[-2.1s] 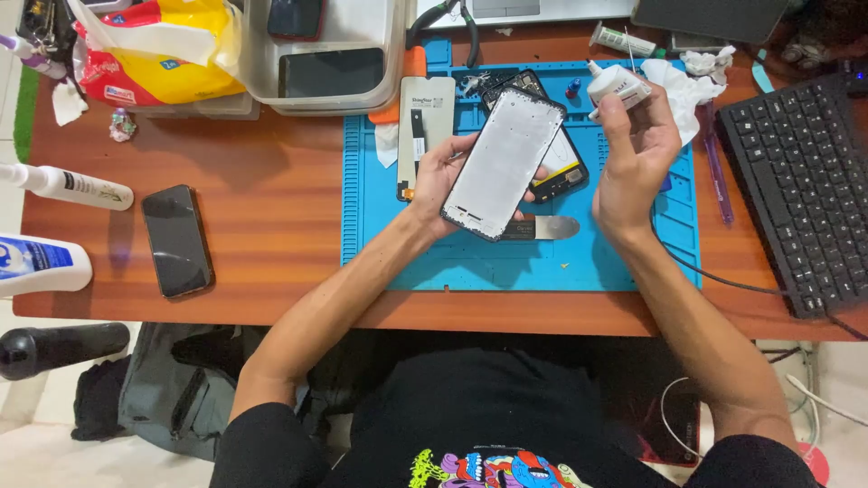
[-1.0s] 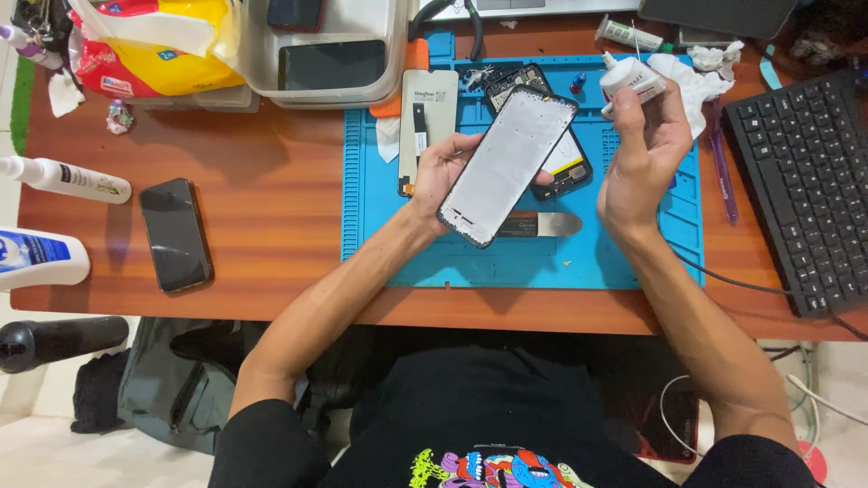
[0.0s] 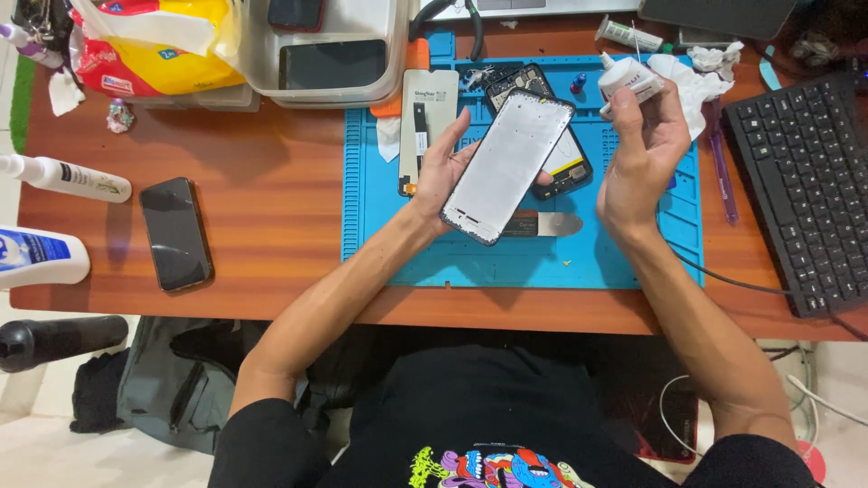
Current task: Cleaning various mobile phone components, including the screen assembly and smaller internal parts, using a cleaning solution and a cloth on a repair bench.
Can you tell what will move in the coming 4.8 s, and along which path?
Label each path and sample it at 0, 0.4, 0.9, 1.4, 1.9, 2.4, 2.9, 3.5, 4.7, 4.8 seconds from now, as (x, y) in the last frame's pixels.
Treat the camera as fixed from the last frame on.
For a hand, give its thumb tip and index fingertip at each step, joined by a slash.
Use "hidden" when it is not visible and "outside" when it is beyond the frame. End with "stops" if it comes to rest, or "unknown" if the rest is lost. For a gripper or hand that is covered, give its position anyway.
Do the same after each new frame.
silver phone frame with black rim: (506, 165) (510, 154) (523, 134) (535, 161) (538, 166) stops
white glue tube: (631, 81) (627, 81) (583, 100) (515, 145) (508, 150) (506, 151) (505, 152) (505, 156) stops
left hand: (467, 112)/(534, 132) (463, 112)/(517, 119) (442, 104)/(511, 103) (464, 119)/(516, 126) (470, 126)/(524, 129) (472, 126)/(520, 136) (471, 127)/(522, 135) (473, 126)/(525, 132) stops
right hand: (623, 91)/(621, 84) (619, 91)/(617, 80) (572, 112)/(581, 87) (512, 154)/(513, 126) (506, 160)/(509, 130) (504, 161)/(504, 134) (504, 163)/(505, 136) (503, 164)/(503, 139) (497, 172)/(497, 147) (498, 171)/(497, 145)

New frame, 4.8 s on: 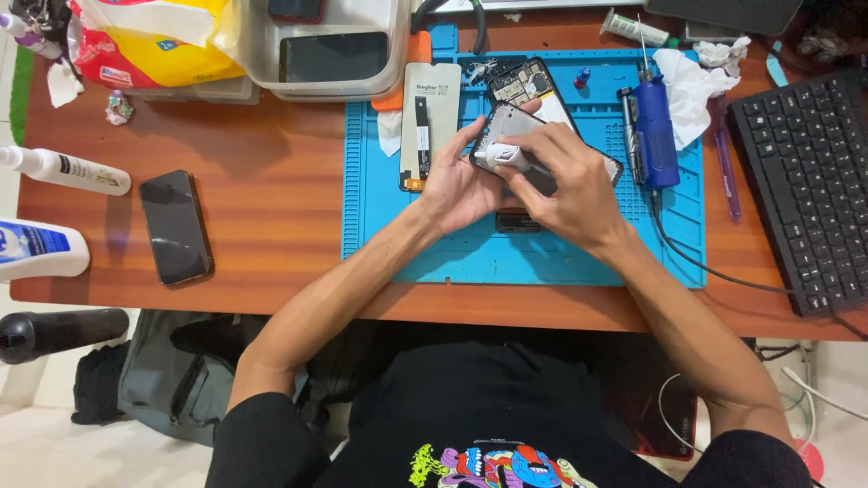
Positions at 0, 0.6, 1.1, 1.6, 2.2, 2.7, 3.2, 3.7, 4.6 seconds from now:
right hand: (500, 166)/(500, 141) (502, 167)/(501, 143) (501, 171)/(498, 145) (504, 170)/(499, 145) (505, 171)/(500, 149) (510, 167)/(501, 150) (509, 167)/(500, 149) (509, 168)/(500, 150) (517, 161)/(502, 153)

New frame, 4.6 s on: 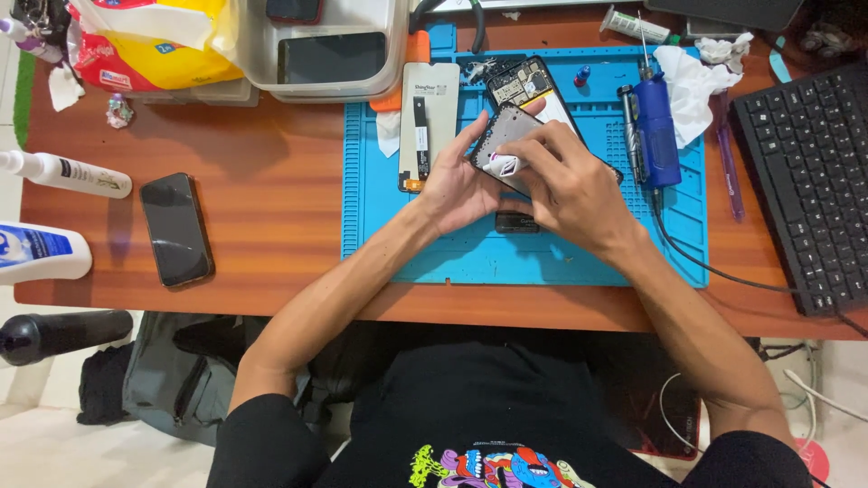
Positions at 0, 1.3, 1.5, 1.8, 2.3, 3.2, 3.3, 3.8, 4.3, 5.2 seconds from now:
silver phone frame with black rim: (538, 169) (519, 120) (513, 116) (518, 139) (516, 183) (517, 191) stops
white glue tube: (505, 165) (666, 53) (627, 64) (602, 73) (549, 118) (542, 128) stops
left hand: (479, 113)/(541, 117) (429, 92)/(473, 98) (426, 89)/(470, 99) (470, 104)/(520, 94) (494, 128)/(553, 143) (499, 138)/(531, 155) stops
right hand: (516, 162)/(500, 153) (665, 76)/(678, 46) (627, 83)/(625, 59) (601, 95)/(597, 69) (545, 130)/(546, 104) (539, 139)/(546, 118) (539, 137)/(546, 117) (533, 136)/(540, 115) stops

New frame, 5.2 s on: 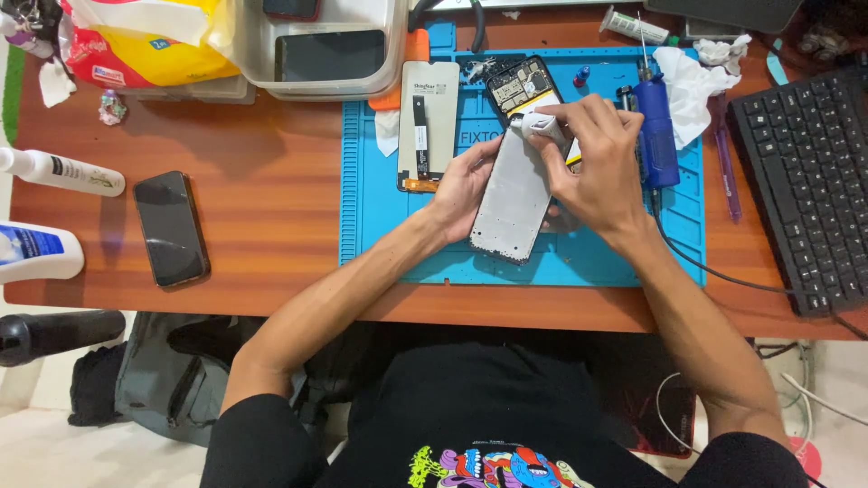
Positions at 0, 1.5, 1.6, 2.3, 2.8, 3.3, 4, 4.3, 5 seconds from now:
white glue tube: (538, 126) (537, 128) (536, 128) (535, 130) (531, 134) (529, 134) (526, 137) stops
right hand: (531, 136)/(539, 114) (529, 138)/(536, 116) (527, 137)/(534, 116) (527, 139)/(534, 120) (524, 143)/(530, 124) (524, 143)/(528, 126) (521, 147)/(525, 130) stops

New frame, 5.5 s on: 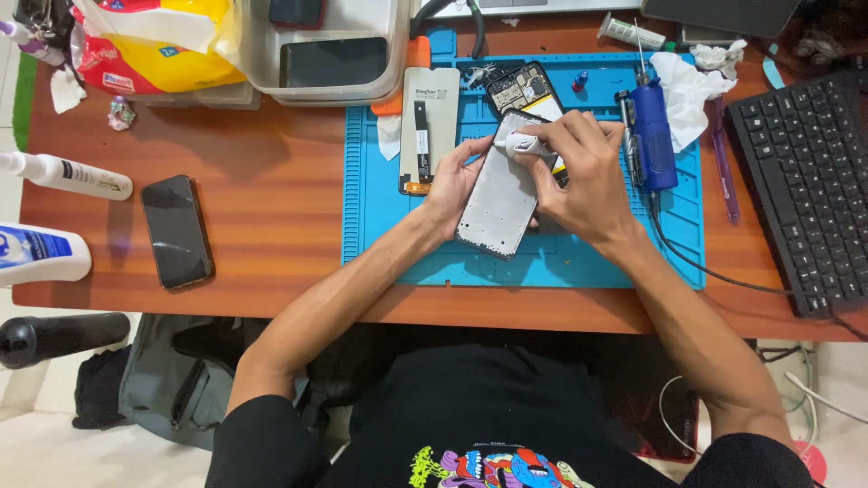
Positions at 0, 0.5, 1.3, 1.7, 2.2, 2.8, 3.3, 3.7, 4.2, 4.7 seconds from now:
white glue tube: (521, 144) (516, 151) (515, 150) (513, 154) (510, 156) (506, 158) (504, 161) (504, 162) (500, 168) (499, 170)
left hand: (495, 139)/(524, 146) (487, 144)/(514, 152) (484, 146)/(513, 153) (483, 144)/(510, 154) (484, 145)/(511, 154) (480, 143)/(506, 153) (478, 139)/(507, 150) (479, 138)/(507, 149) (480, 133)/(505, 145) (478, 131)/(506, 145)
right hand: (515, 152)/(521, 135) (509, 162)/(515, 142) (509, 160)/(514, 141) (506, 163)/(512, 144) (506, 167)/(510, 147) (502, 168)/(506, 149) (502, 170)/(504, 154) (501, 170)/(503, 153) (499, 176)/(498, 159) (499, 177)/(497, 160)

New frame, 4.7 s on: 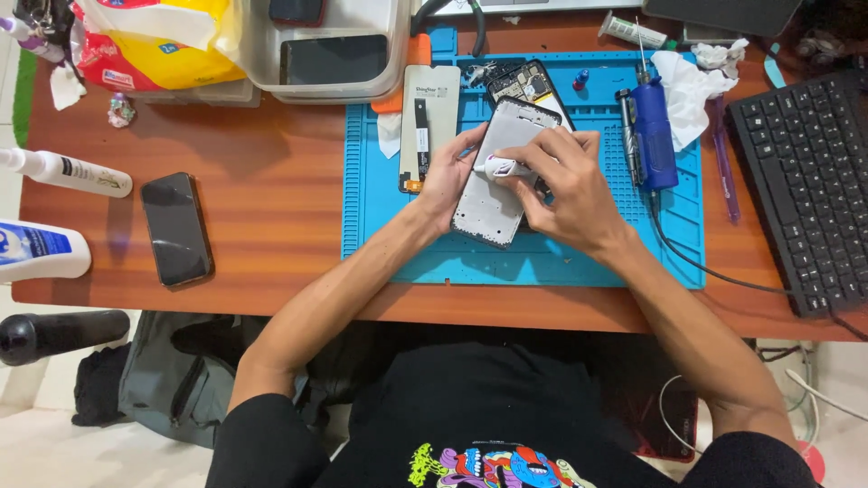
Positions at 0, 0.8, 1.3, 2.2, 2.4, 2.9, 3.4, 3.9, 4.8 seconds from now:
white glue tube: (500, 168) (495, 176) (494, 174) (492, 178) stops
right hand: (500, 175)/(498, 158) (495, 181)/(495, 165) (496, 181)/(495, 164) (493, 185)/(494, 168) (493, 188)/(492, 174) stops

